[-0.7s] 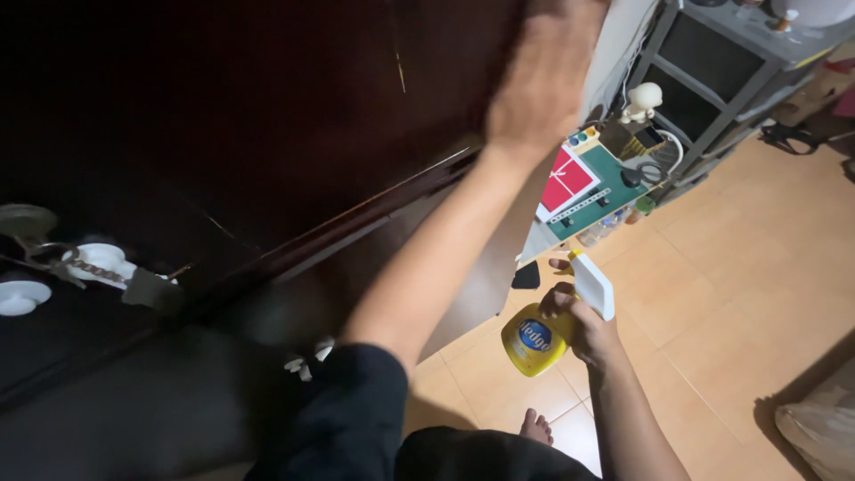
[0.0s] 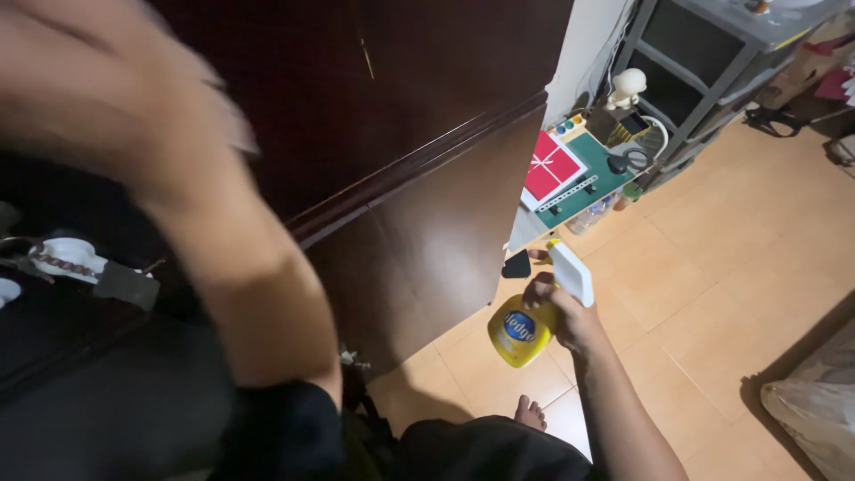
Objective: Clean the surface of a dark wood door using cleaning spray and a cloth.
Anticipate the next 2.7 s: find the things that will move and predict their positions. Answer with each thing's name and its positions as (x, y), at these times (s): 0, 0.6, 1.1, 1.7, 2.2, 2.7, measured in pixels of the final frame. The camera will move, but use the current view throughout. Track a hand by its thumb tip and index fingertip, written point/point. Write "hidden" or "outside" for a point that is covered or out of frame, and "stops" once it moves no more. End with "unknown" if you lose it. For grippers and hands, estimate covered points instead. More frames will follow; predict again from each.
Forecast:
yellow Pledge spray bottle: (533, 318) (548, 323) (524, 329) (464, 341) (488, 341) (519, 325)
small pale pink cloth: (227, 118) (487, 143) (432, 178) (171, 340) (228, 315) (329, 282)
left hand: (471, 32)/outside (549, 145)/(563, 109) (466, 205)/(467, 169) (205, 335)/(184, 328) (250, 305)/(244, 298) (345, 276)/(339, 260)
right hand: (543, 290)/(534, 256) (561, 297)/(555, 261) (538, 304)/(529, 266) (467, 313)/(458, 281) (497, 311)/(488, 278) (529, 298)/(519, 266)

